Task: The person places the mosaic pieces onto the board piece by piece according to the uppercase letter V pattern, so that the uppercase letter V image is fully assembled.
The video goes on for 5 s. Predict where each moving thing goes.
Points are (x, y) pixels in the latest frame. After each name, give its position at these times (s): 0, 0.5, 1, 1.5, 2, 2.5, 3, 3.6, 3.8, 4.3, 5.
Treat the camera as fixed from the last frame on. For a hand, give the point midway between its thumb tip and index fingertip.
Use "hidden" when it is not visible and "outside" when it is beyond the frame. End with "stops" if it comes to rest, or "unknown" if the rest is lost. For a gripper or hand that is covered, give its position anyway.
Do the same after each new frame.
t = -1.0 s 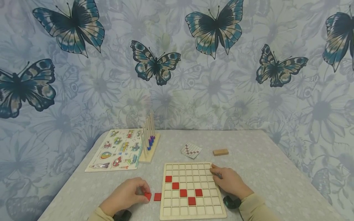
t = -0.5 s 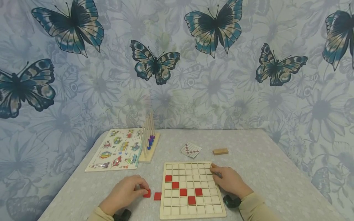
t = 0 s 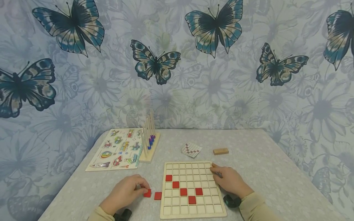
red square mosaic tile: (148, 193) (147, 193) (147, 189) (175, 182) (202, 180) (205, 183) stops
left hand: (144, 191) (144, 191) (144, 186) (171, 180) (197, 177) (201, 180) (201, 182) (174, 176) (157, 184) (150, 191) (154, 194)

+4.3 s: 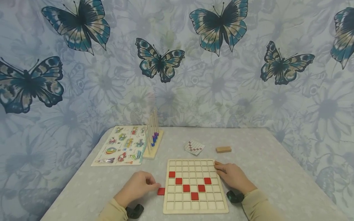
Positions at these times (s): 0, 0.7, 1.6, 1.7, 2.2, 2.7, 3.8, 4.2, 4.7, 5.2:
red square mosaic tile: (161, 192) (162, 192) (162, 190) (161, 190) (160, 188) (161, 188) (162, 189) (161, 190) (161, 183) (168, 182)
left hand: (154, 187) (158, 190) (157, 188) (157, 187) (157, 185) (157, 185) (158, 186) (158, 185) (157, 180) (163, 179)

